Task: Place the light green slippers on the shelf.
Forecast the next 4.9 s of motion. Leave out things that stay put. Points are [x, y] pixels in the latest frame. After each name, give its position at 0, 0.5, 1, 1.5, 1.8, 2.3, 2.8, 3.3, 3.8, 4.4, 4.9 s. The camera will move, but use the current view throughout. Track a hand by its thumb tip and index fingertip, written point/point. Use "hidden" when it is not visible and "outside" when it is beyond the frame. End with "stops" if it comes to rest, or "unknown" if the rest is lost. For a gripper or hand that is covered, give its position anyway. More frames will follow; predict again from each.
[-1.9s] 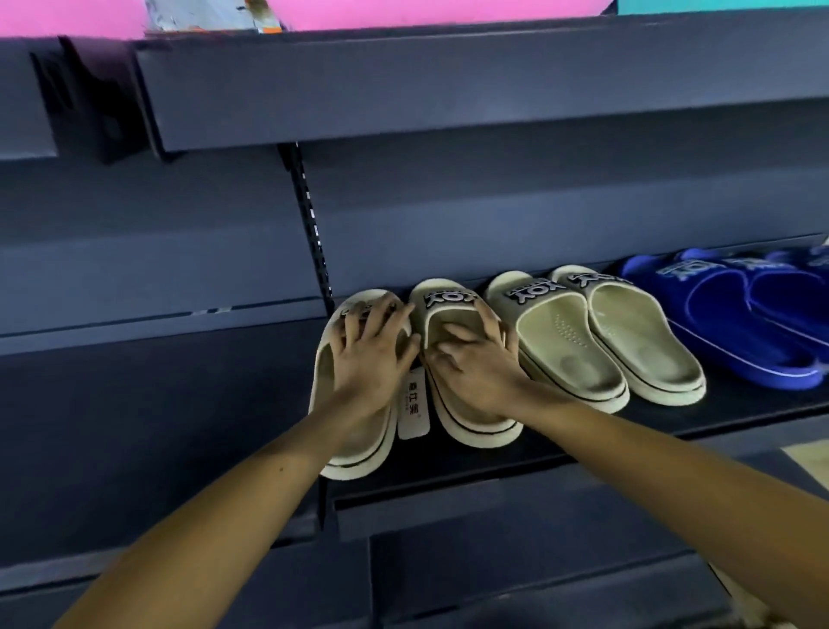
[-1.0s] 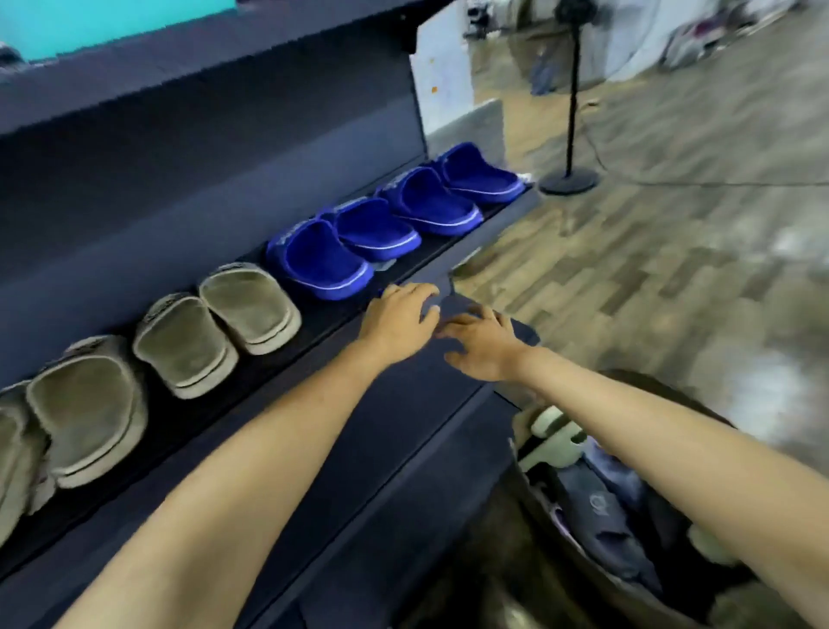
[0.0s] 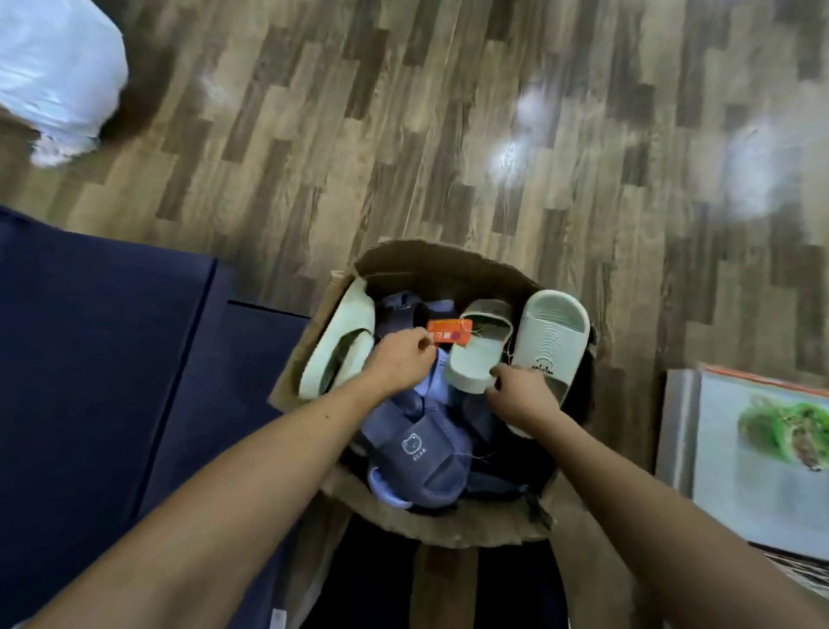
light green slipper: [478, 346] [458, 345] [452, 342] [385, 365] [305, 443] outside hidden hidden hidden hidden hidden
light green slipper: [547, 353] [541, 356] [529, 358] [467, 380] [409, 425] outside hidden hidden hidden hidden hidden
left hand: [429, 347]/[426, 355] [521, 310]/[524, 310] [501, 319]/[496, 314] [402, 371]/[409, 356] [305, 457]/[296, 427] outside unknown
right hand: [483, 391]/[488, 383] [516, 364]/[503, 349] [510, 370]/[500, 342] [429, 406]/[419, 373] [335, 466]/[324, 432] outside unknown

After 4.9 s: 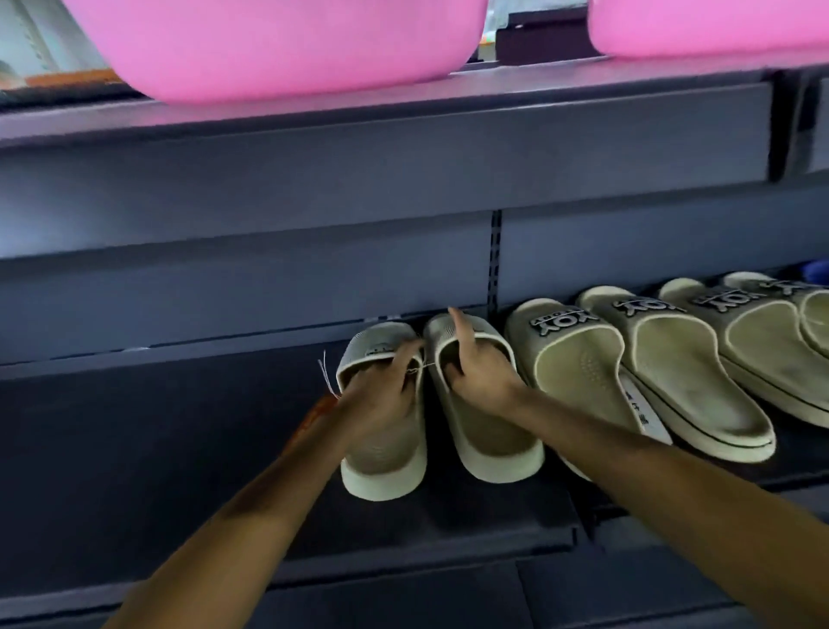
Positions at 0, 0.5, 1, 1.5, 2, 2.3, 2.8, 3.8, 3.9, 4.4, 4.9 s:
left hand: [414, 373]/[425, 333] [569, 361]/[583, 338] outside outside outside outside outside outside outside outside outside
right hand: [447, 358]/[456, 300] [600, 395]/[602, 335] outside outside outside outside outside outside outside outside outside

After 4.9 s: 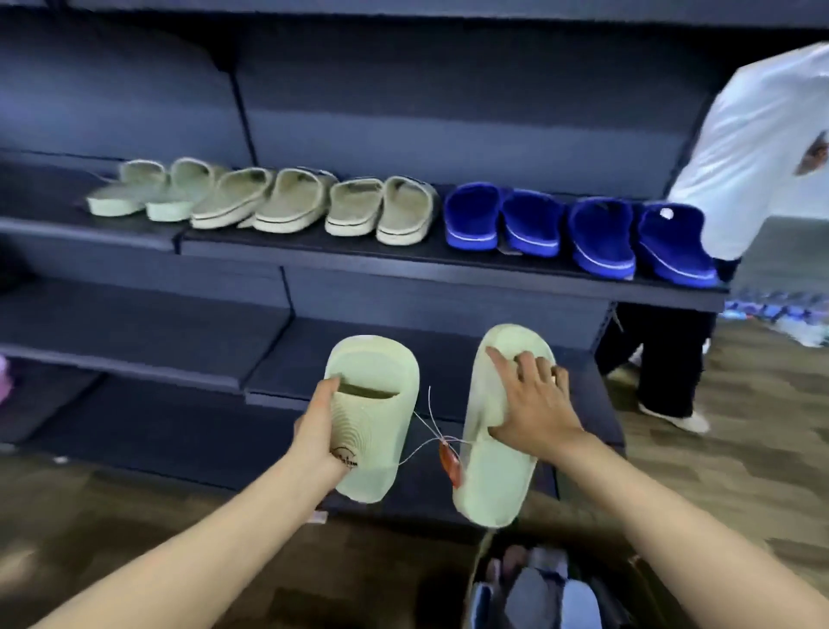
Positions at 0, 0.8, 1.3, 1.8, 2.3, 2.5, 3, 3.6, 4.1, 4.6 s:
light green slipper: [370, 415] outside outside outside [28, 174] [32, 179] [40, 186] [40, 181] [33, 178] [33, 178]
light green slipper: [503, 425] [64, 281] [75, 193] [63, 175] [91, 189] [97, 195] [92, 198] [106, 200] [82, 183] [82, 183]
left hand: [348, 371]/[346, 392] outside outside [2, 142]/outside [59, 159]/[53, 139] [63, 159]/[69, 151] [74, 164]/[87, 151] [68, 155]/[90, 150] [76, 146]/[87, 136] [236, 248]/[265, 233]
right hand: [485, 417]/[492, 338] [19, 255]/[10, 195] [37, 164]/[34, 125] [27, 141]/[21, 113] [73, 151]/[83, 146] [85, 156]/[97, 153] [79, 164]/[102, 165] [99, 166]/[115, 148] [111, 155]/[122, 136] [267, 288]/[296, 267]

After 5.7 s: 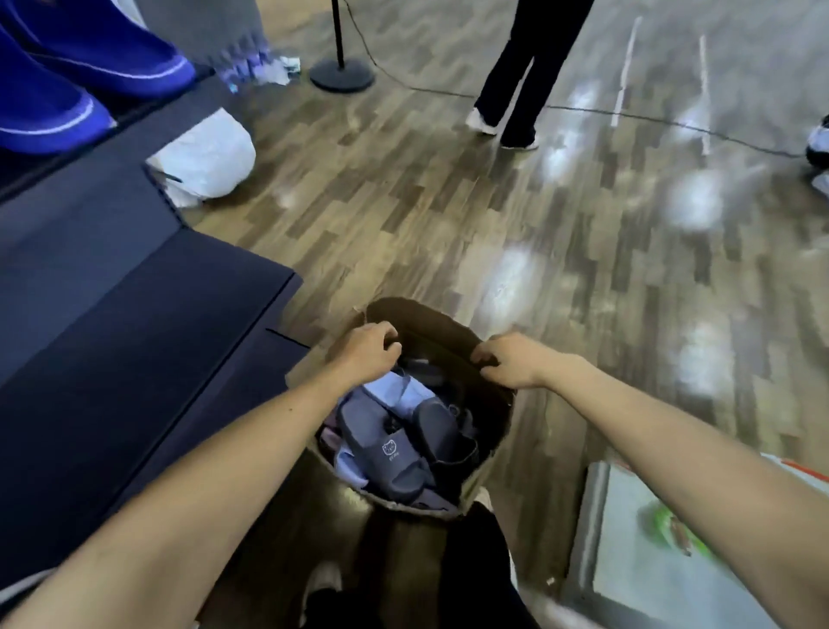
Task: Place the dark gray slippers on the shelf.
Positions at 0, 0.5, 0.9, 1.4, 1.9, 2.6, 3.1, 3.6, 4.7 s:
dark gray bear slipper: [381, 445] [381, 445] [383, 440] [370, 457] [267, 496] outside outside outside hidden
dark gray bear slipper: [443, 437] [443, 437] [440, 438] [438, 432] [371, 413] outside outside outside hidden
left hand: [397, 342]/[392, 337] [410, 417]/[403, 411] [403, 451]/[382, 429] [383, 464]/[381, 458] [267, 481]/[273, 465] outside outside unknown
right hand: [481, 367]/[471, 353] [468, 413]/[467, 420] [469, 457]/[459, 447] [450, 448]/[446, 444] [366, 418]/[371, 417] outside outside outside unknown

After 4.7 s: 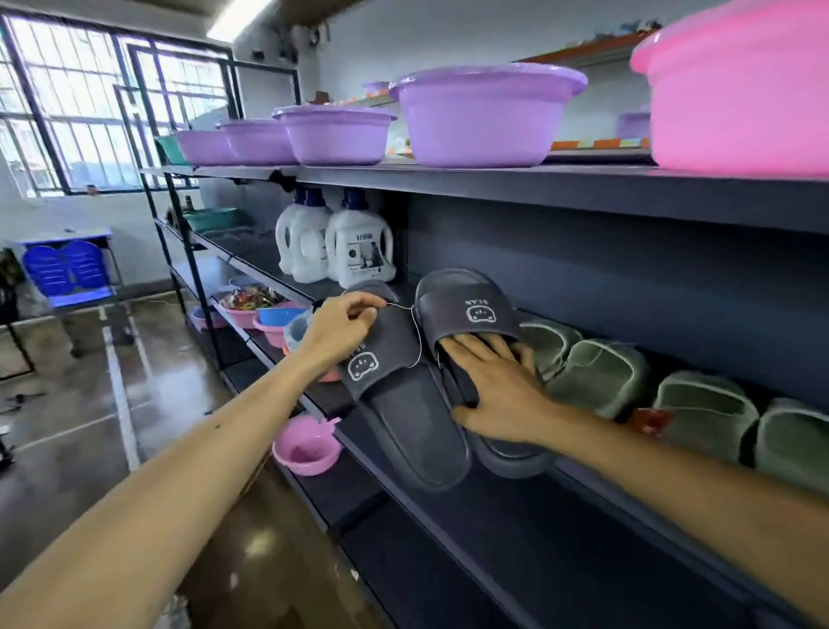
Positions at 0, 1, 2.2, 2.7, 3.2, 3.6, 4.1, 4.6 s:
dark gray bear slipper: [482, 363] [448, 312] [447, 311] [447, 310] [446, 312] [437, 307] [446, 330] hidden
dark gray bear slipper: [399, 389] [416, 327] [419, 303] [420, 304] [417, 299] [412, 299] [409, 313] hidden
left hand: [371, 308]/[386, 303] [464, 291]/[464, 295] [459, 305]/[463, 282] [457, 324]/[462, 294] [448, 321]/[463, 297] [460, 305]/[471, 296] [699, 530]/[734, 519] unknown
right hand: [448, 406]/[435, 326] [457, 322]/[476, 305] [456, 323]/[473, 314] [456, 324]/[467, 317] [446, 327]/[462, 321] [460, 331]/[475, 321] [705, 568]/[741, 533] unknown

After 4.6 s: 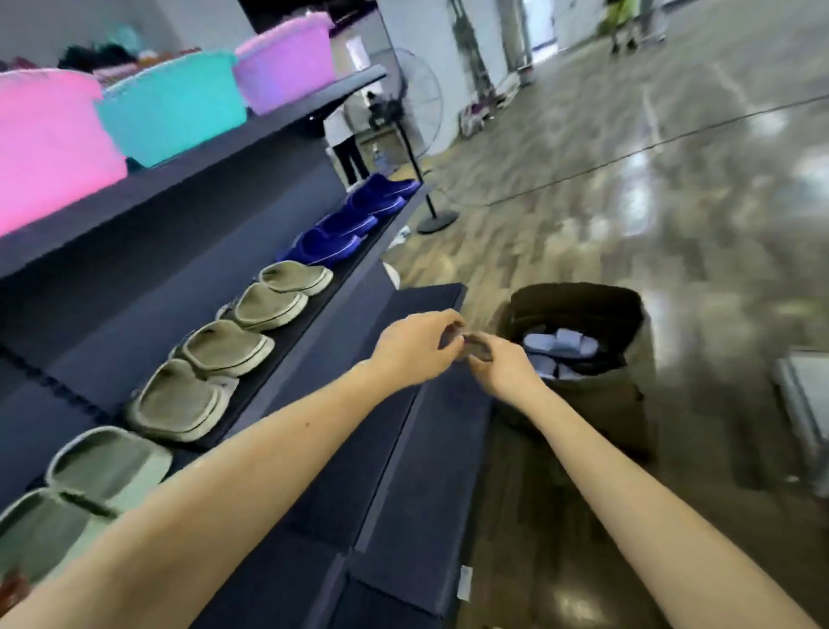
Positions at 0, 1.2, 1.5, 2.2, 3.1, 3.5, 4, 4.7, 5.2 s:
dark gray bear slipper: hidden [539, 303] [539, 303] [556, 323] [547, 317] [516, 253] [486, 219] [496, 225] [446, 283]
dark gray bear slipper: hidden hidden [580, 317] [603, 345] [591, 311] [558, 245] [525, 211] [544, 255] [508, 319]
left hand: [463, 332]/[464, 319] [526, 289]/[528, 290] [541, 325]/[543, 327] [567, 324]/[566, 319] [521, 325]/[527, 322] [511, 289]/[509, 276] [494, 217]/[488, 216] [506, 241]/[511, 244] [461, 323]/[470, 323]
right hand: [465, 352]/[458, 331] [567, 285]/[570, 292] [589, 320]/[590, 328] [606, 335]/[610, 333] [576, 309]/[582, 310] [548, 245]/[560, 240] [518, 208]/[523, 213] [522, 228]/[498, 229] [477, 326]/[455, 323]

